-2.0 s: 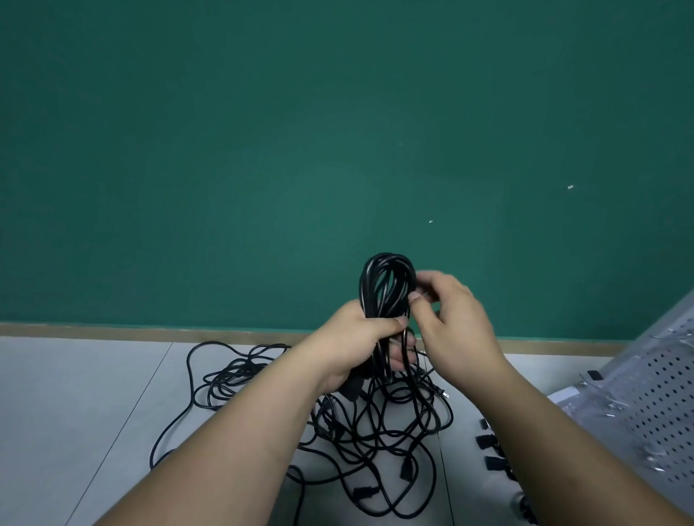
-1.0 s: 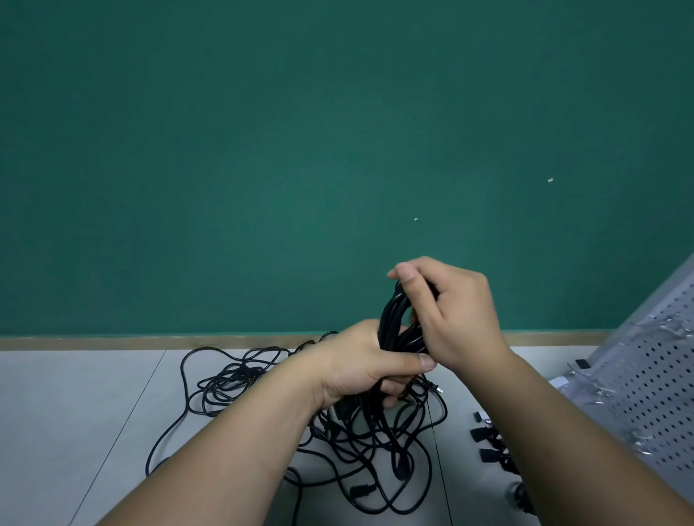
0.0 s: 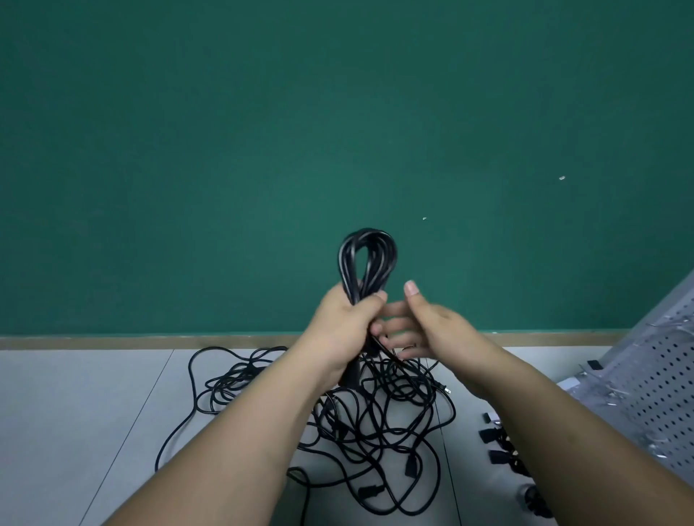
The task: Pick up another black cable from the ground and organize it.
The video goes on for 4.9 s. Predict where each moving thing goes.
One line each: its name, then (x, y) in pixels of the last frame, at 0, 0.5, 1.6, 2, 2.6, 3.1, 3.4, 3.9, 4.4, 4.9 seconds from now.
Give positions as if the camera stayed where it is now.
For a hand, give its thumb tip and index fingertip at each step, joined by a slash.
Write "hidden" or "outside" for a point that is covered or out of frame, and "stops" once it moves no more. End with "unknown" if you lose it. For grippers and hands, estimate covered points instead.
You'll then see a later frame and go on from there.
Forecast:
black power cable: (364, 287) (327, 280) (396, 312) (399, 317) (311, 270) (334, 283) (404, 319) (414, 328) (399, 322) (404, 325)
left hand: (381, 296)/(381, 302) (355, 272)/(337, 282) (407, 328)/(411, 324) (420, 331)/(422, 334) (333, 267)/(331, 270) (355, 282)/(345, 281) (402, 278)/(417, 321) (423, 352)/(415, 352) (419, 339)/(415, 338) (421, 341)/(426, 336)
right hand: (408, 285)/(375, 316) (417, 294)/(411, 304) (438, 274)/(417, 293) (435, 270)/(415, 283) (373, 339)/(363, 361) (412, 296)/(402, 302) (424, 273)/(421, 265) (423, 285)/(440, 282) (445, 268)/(442, 266) (436, 278)/(434, 278)

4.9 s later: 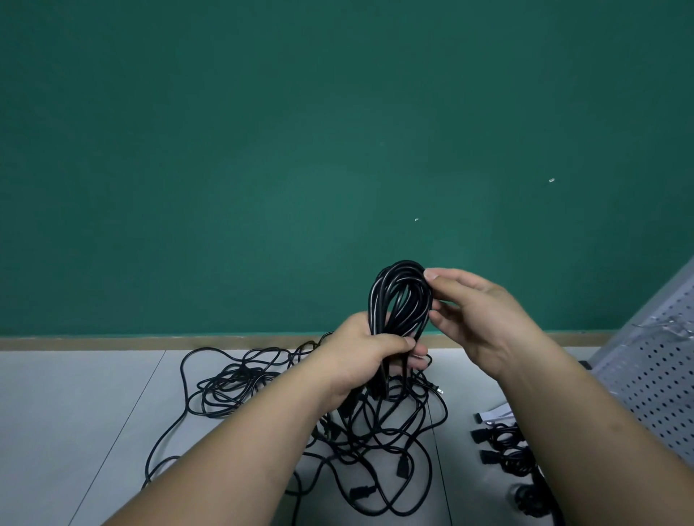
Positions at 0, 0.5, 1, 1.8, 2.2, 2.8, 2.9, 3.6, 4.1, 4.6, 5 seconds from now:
black power cable: (394, 325) (367, 292) (263, 263) (406, 334) (405, 341) (358, 291) (350, 290) (342, 290) (287, 270) (386, 316) (403, 338)
left hand: (411, 341)/(416, 336) (391, 299)/(391, 305) (284, 260)/(280, 260) (438, 349)/(416, 362) (397, 366)/(395, 361) (385, 307)/(377, 306) (379, 297)/(376, 304) (370, 308)/(376, 302) (302, 279)/(297, 268) (377, 266)/(405, 332) (407, 365)/(407, 354)
right hand: (425, 278)/(423, 278) (407, 297)/(386, 299) (371, 345)/(368, 358) (404, 284)/(407, 278) (430, 286)/(423, 289) (408, 295)/(397, 277) (395, 303)/(385, 286) (367, 314)/(386, 319) (372, 349)/(361, 348) (405, 289)/(404, 274) (406, 308)/(415, 293)

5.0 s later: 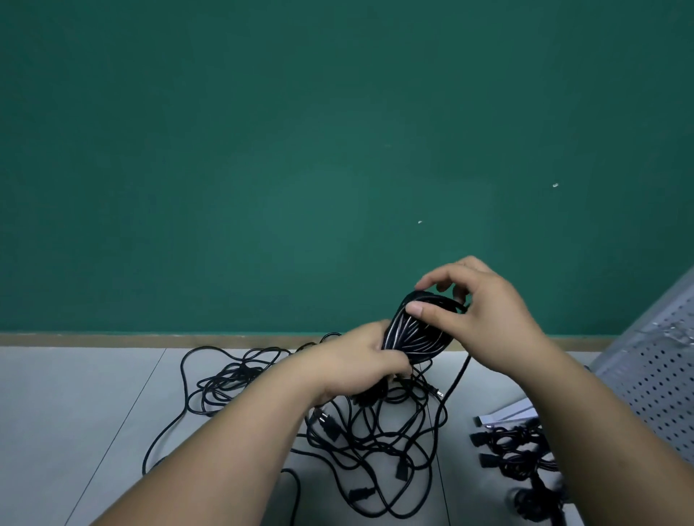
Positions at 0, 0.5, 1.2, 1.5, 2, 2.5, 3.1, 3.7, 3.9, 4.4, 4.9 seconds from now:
black power cable: (408, 339) (403, 345) (364, 298) (366, 300) (351, 282) (275, 257) (388, 322) (415, 370) (432, 364) (347, 304) (369, 353)
left hand: (411, 367)/(411, 356) (392, 364)/(402, 354) (387, 309)/(390, 310) (391, 315)/(389, 301) (378, 289)/(382, 289) (291, 253)/(280, 249) (395, 288)/(395, 333) (397, 393)/(397, 383) (401, 387)/(402, 374) (350, 330)/(338, 305) (362, 365)/(362, 348)
right hand: (411, 309)/(420, 295) (426, 287)/(422, 285) (393, 315)/(382, 303) (390, 317)/(379, 298) (377, 294)/(380, 306) (368, 351)/(373, 363) (426, 280)/(423, 277) (410, 311)/(408, 307) (433, 320)/(420, 317) (364, 339)/(381, 361) (364, 327)/(367, 320)

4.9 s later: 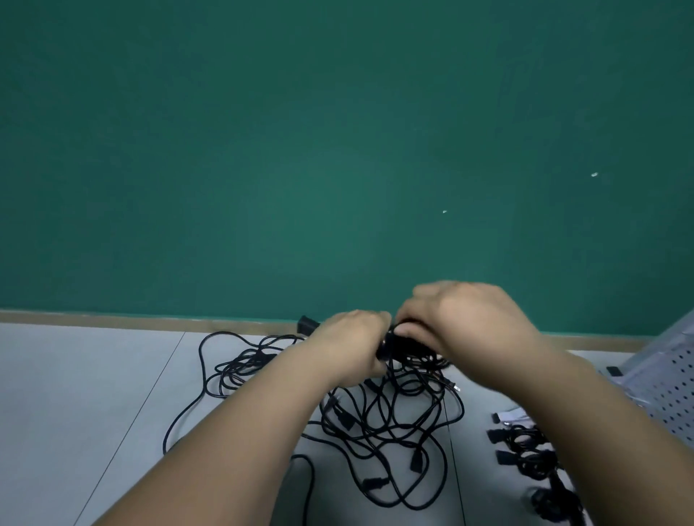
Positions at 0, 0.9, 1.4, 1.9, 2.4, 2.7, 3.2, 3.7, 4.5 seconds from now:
black power cable: (393, 346) (379, 291) (392, 301) (406, 342) (462, 367) (450, 332) (395, 290) (396, 291) (406, 293)
left hand: (384, 358)/(384, 340) (390, 328)/(369, 274) (414, 324)/(383, 308) (429, 351)/(428, 349) (447, 377)/(455, 344) (460, 360)/(442, 287) (422, 299)/(409, 289) (423, 301)/(423, 296) (438, 301)/(424, 284)
right hand: (390, 319)/(392, 312) (398, 332)/(410, 347) (410, 310)/(401, 310) (409, 327)/(408, 337) (436, 302)/(459, 318) (430, 286)/(430, 307) (438, 280)/(442, 269) (427, 280)/(423, 256) (436, 283)/(433, 271)

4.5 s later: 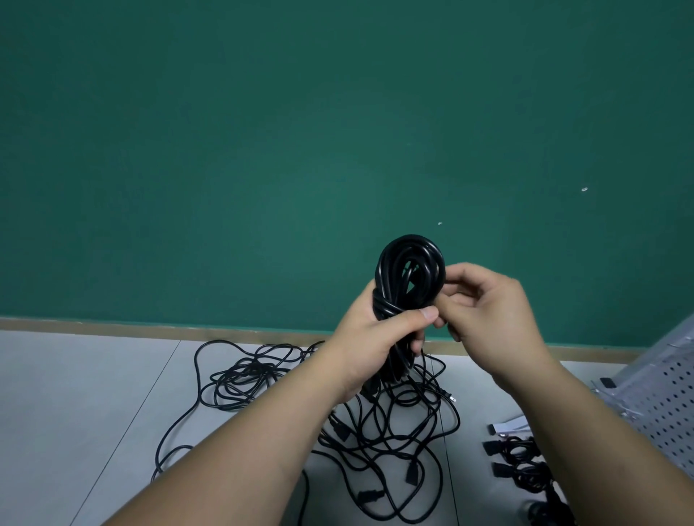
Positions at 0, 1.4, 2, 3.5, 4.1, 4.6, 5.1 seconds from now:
black power cable: (400, 304) (414, 307) (429, 299) (423, 312) (428, 321) (429, 318) (425, 322)
left hand: (432, 312)/(418, 295) (443, 324)/(424, 304) (429, 298)/(430, 308) (416, 304)/(425, 312) (420, 303)/(418, 304) (427, 298)/(423, 290) (415, 286)/(431, 301)
right hand: (430, 295)/(427, 282) (433, 295)/(424, 285) (440, 295)/(433, 290) (432, 308)/(427, 306) (436, 313)/(424, 288) (441, 310)/(451, 248) (429, 307)/(426, 294)

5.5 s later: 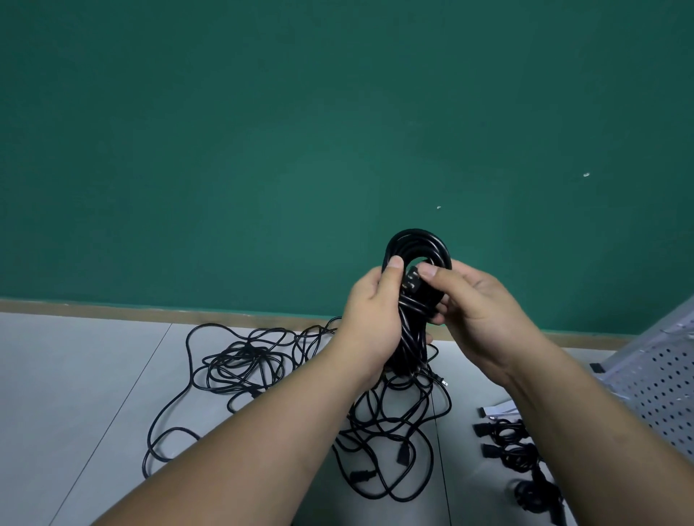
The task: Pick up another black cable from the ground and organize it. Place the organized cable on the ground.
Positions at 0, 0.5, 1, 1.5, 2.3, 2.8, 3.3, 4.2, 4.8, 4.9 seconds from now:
black power cable: (413, 300) (412, 289) (399, 294) (385, 291) (385, 306) (384, 304) (396, 289) (499, 457) (577, 519) (571, 518)
left hand: (396, 259)/(421, 280) (403, 273)/(405, 271) (397, 258)/(399, 272) (381, 251)/(383, 262) (412, 284)/(397, 278) (406, 264)/(397, 273) (422, 291)/(405, 274) (510, 436)/(487, 460) (487, 510)/(474, 494) (479, 512)/(467, 494)
right hand: (421, 269)/(418, 284) (421, 283)/(452, 258) (418, 290)/(412, 283) (402, 310)/(392, 298) (403, 325)/(406, 321) (410, 321)/(410, 313) (389, 317)/(401, 289) (492, 468)/(490, 465) outside (558, 520)/outside

